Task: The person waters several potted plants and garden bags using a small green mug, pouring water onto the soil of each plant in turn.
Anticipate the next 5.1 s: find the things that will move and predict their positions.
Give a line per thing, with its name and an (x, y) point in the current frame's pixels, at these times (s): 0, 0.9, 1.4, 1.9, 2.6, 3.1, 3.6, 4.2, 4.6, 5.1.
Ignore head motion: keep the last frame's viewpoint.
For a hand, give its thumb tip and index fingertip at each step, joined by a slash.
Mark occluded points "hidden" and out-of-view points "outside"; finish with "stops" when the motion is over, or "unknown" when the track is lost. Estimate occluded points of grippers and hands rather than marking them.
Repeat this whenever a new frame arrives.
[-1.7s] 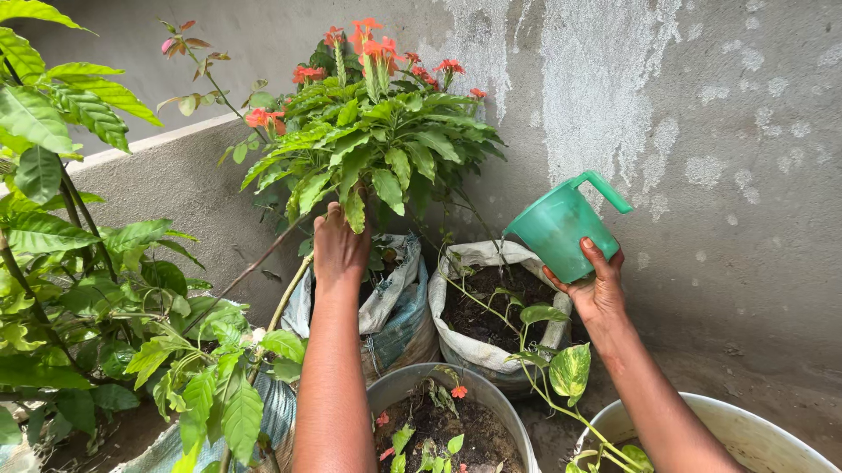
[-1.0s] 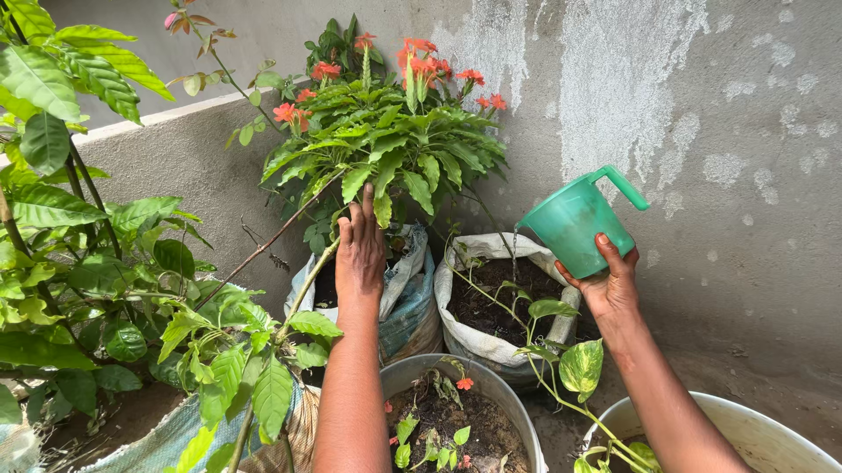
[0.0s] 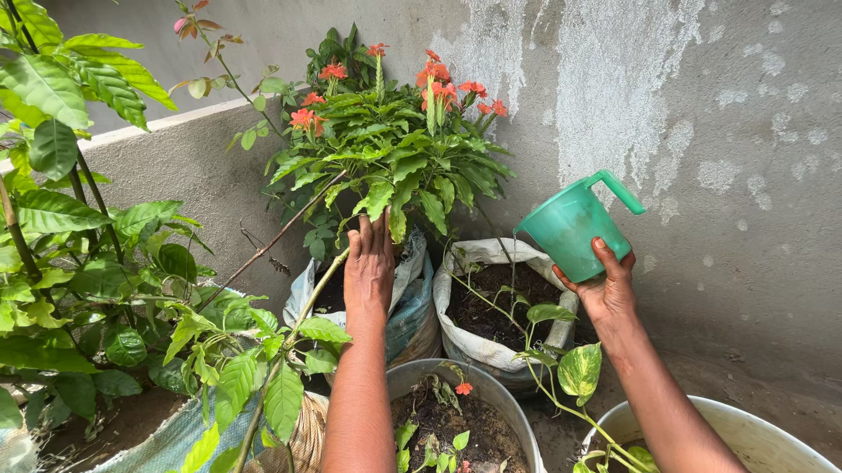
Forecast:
left hand: (378, 253)/(384, 209) (382, 256)/(387, 215) (385, 256)/(389, 217) (388, 259)/(390, 225) (387, 258)/(390, 228) (387, 262)/(395, 230) (390, 261)/(397, 228) (391, 267)/(391, 242) (392, 266)/(398, 237) (392, 264)/(398, 231)

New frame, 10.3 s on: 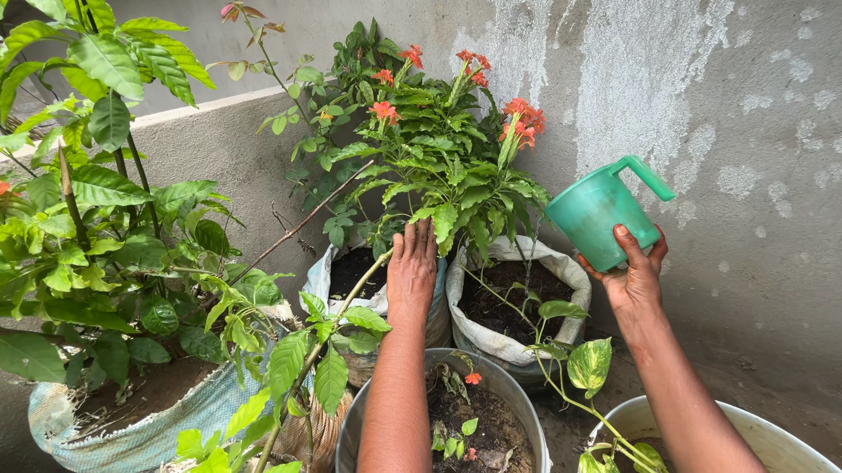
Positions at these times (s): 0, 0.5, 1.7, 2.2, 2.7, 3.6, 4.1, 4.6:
right hand: (616, 234)/(652, 223) (607, 234)/(642, 223) (598, 235)/(632, 223) (610, 234)/(644, 223) (618, 234)/(653, 224) (609, 235)/(643, 223) (608, 236)/(646, 224) (616, 235)/(651, 225)

